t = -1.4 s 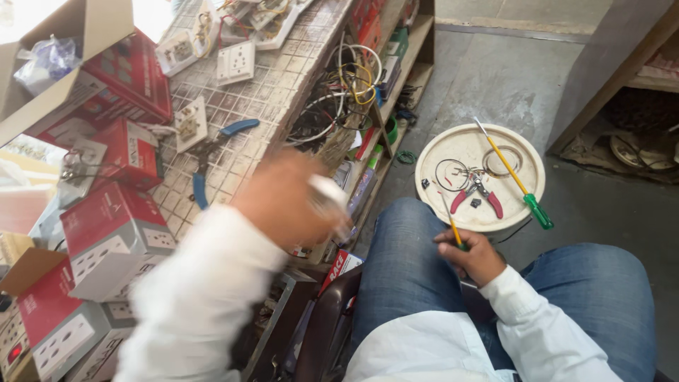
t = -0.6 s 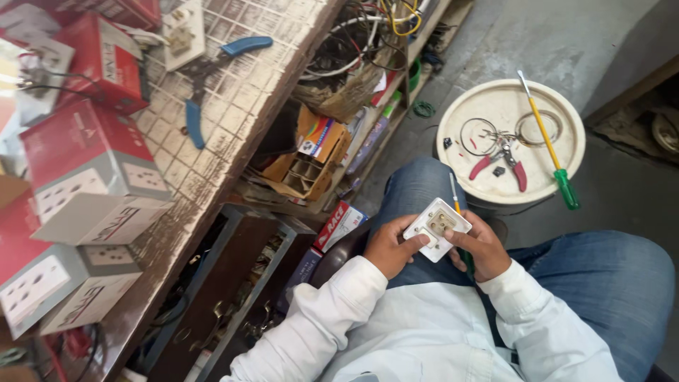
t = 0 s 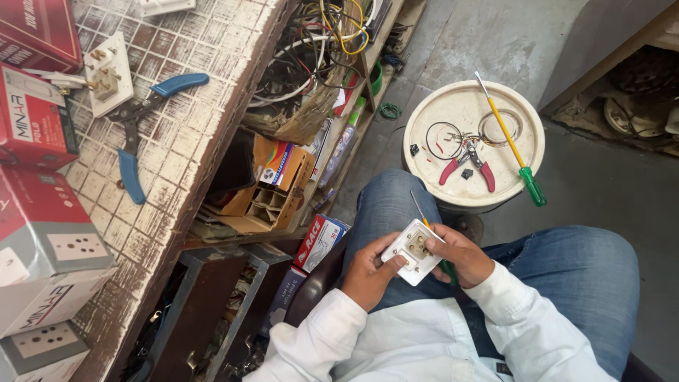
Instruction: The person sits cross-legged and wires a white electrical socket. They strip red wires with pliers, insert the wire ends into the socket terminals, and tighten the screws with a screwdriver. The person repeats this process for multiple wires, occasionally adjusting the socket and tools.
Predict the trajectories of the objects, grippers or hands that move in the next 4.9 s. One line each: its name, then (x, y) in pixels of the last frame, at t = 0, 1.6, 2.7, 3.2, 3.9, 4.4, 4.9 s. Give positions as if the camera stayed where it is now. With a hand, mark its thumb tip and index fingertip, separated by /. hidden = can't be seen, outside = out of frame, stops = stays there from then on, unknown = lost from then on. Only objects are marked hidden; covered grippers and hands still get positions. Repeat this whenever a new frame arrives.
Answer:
white electrical socket: (415, 251) hidden hidden hidden (483, 229) (422, 279) (465, 296)
short green-handled screwdriver: (434, 238) hidden hidden hidden (478, 210) (425, 246) (545, 231)
long red wire: hidden hidden hidden hidden hidden (454, 130) (505, 134)
left hand: (405, 260)/(405, 236) (317, 183)/(320, 165) unknown
right hand: (430, 240)/(417, 242) (353, 166)/(344, 157) unknown

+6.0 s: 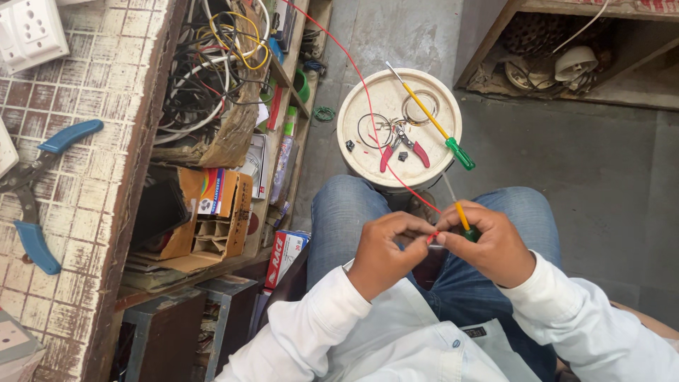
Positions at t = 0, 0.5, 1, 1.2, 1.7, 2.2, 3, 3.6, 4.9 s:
short green-handled screwdriver: (462, 214) (459, 215) (450, 220) (457, 214) (446, 219) (392, 225) (433, 124) (428, 137) (408, 145)
red-handled wire stripper pliers: (402, 145) (402, 145) (402, 145) (402, 145) (402, 145) (402, 145) (402, 145) (392, 138) (331, 294)
long red wire: (373, 122) (358, 123) (355, 133) (368, 123) (377, 132) (343, 185) (290, 168) (310, 155) (300, 171)
left hand: (425, 239)/(429, 228) (434, 254)/(429, 242) (428, 249)/(423, 243) (431, 249)/(423, 243) (415, 245)/(417, 233) (321, 285)/(330, 281) (318, 262)/(319, 232) (315, 236)/(316, 228) (340, 232)/(345, 230)
right hand: (441, 240)/(440, 233) (443, 244)/(443, 240) (443, 248)/(445, 245) (447, 238)/(448, 240) (421, 240)/(424, 236) (371, 249)/(371, 244) (427, 146)/(423, 139) (423, 127)/(424, 113) (379, 271)/(355, 228)

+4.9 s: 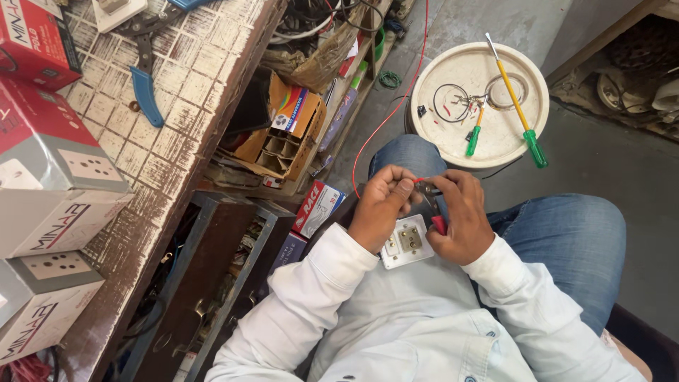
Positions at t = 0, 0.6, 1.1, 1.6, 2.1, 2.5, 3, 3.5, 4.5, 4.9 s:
white electrical socket: (405, 242) (405, 242) (409, 244) (414, 197) (460, 205) (460, 205) (460, 205) (460, 205) (460, 205) (442, 199)
red-handled wire stripper pliers: (434, 207) (441, 212) (463, 204) (451, 196) (471, 180) (484, 152) (473, 136) stops
long red wire: (393, 112) (406, 120) (412, 116) (420, 91) (453, 78) (480, 46) (519, 61) (519, 77) (498, 121) (484, 87)
left hand: (410, 182)/(414, 182) (438, 217)/(413, 201) (409, 226)/(389, 218) (401, 179)/(391, 168) (387, 147)/(393, 149) (412, 130)/(416, 117) (517, 189)/(521, 181) (453, 203)/(451, 199) (424, 227)/(431, 219) (408, 190)/(412, 181)
right hand: (435, 230)/(430, 180) (444, 231)/(441, 196) (455, 236)/(442, 204) (447, 226)/(432, 194) (465, 199)/(476, 164) (477, 155)/(488, 133) (516, 190)/(508, 187) (460, 218)/(470, 219) (444, 229)/(458, 231) (441, 197)/(441, 190)

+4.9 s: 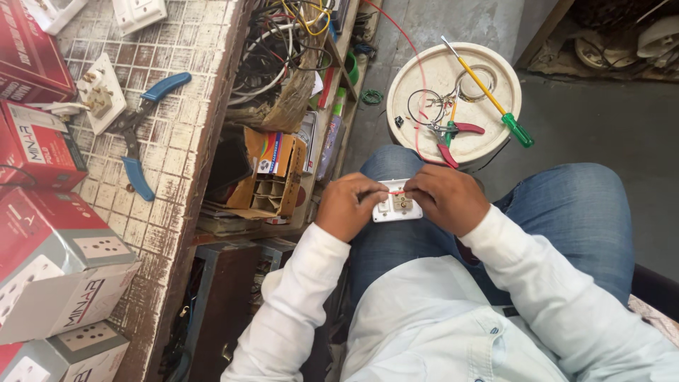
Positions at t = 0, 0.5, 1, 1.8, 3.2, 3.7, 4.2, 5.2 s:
white electrical socket: (397, 202) (399, 195) (400, 195) (405, 196) (380, 190) (379, 193) (376, 196) (381, 198)
short green-handled screwdriver: (451, 119) (451, 119) (451, 119) (451, 119) (488, 115) (456, 185) (426, 195) (412, 199)
long red wire: (422, 90) (406, 96) (404, 99) (391, 104) (372, 110) (369, 114) stops
left hand: (382, 198)/(384, 189) (375, 197)/(387, 189) (380, 203)/(384, 193) (379, 208)/(388, 202) (378, 202)/(385, 191) (377, 198)/(386, 188) (377, 201)/(386, 191) (380, 201)/(390, 194)
right hand: (411, 198)/(410, 192) (406, 198)/(405, 190) (404, 196)/(402, 191) (447, 145)/(450, 140) (490, 118)/(497, 111) (477, 181)/(481, 178) (438, 194)/(444, 188) (424, 211)/(423, 197)

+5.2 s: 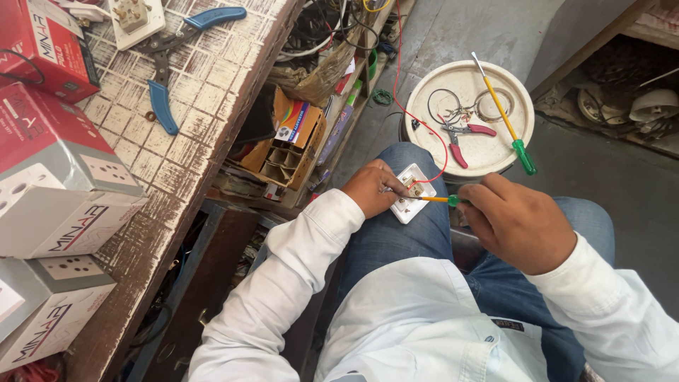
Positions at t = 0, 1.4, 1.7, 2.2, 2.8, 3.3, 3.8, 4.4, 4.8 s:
white electrical socket: (410, 193) (407, 194) (411, 193) (424, 181) (426, 179) (421, 177) stops
short green-handled screwdriver: (448, 199) (434, 206) (476, 173) (504, 131) (482, 129) stops
red-handled wire stripper pliers: (458, 137) (458, 137) (458, 137) (458, 137) (458, 137) (471, 132) (489, 118) (476, 139) (481, 137)
long red wire: (404, 110) (401, 111) (400, 106) (402, 89) (402, 88) (404, 89) (394, 90) stops
left hand: (395, 198)/(406, 193) (396, 198)/(407, 192) (396, 199)/(400, 192) (411, 173)/(415, 161) (431, 167)/(436, 147) (423, 164)/(431, 158) (420, 161)/(429, 150) (418, 161)/(428, 152) (407, 159)/(414, 155)
right hand: (461, 213)/(463, 199) (451, 219)/(453, 213) (489, 165)/(490, 168) (509, 135)/(509, 133) (465, 154)/(479, 119) (466, 153)/(484, 118) (483, 131)/(497, 103) (471, 156)/(484, 123) (468, 159)/(493, 126)

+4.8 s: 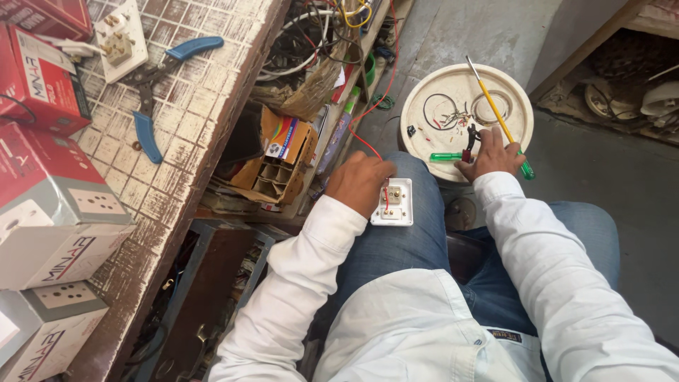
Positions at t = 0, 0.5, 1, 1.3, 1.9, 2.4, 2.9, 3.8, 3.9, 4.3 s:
white electrical socket: (392, 202) (391, 204) (384, 215) (403, 227) stops
red-handled wire stripper pliers: (470, 145) (450, 187) (410, 201) (419, 203) (449, 233) (465, 226) (460, 222) (502, 172) stops
long red wire: (366, 112) (395, 109) (387, 107) (387, 107) (423, 96) (419, 109) (419, 112) (419, 105) (419, 104) (524, 104)
left hand: (386, 178)/(392, 175) (387, 173)/(393, 171) (388, 182)/(393, 177) (389, 176)/(390, 169) (409, 188)/(417, 188) (428, 207)/(432, 200) (441, 215)/(424, 207) (441, 215)/(445, 198) (439, 217)/(440, 197) (418, 232)/(412, 226)
right hand: (458, 168)/(482, 134) (456, 198)/(440, 165) (429, 213)/(413, 185) (437, 214)/(424, 191) (445, 245)/(440, 204) (456, 245)/(450, 195) (455, 236)/(449, 197) (448, 195)/(436, 177) (438, 214)/(419, 203) (426, 232)/(442, 229)

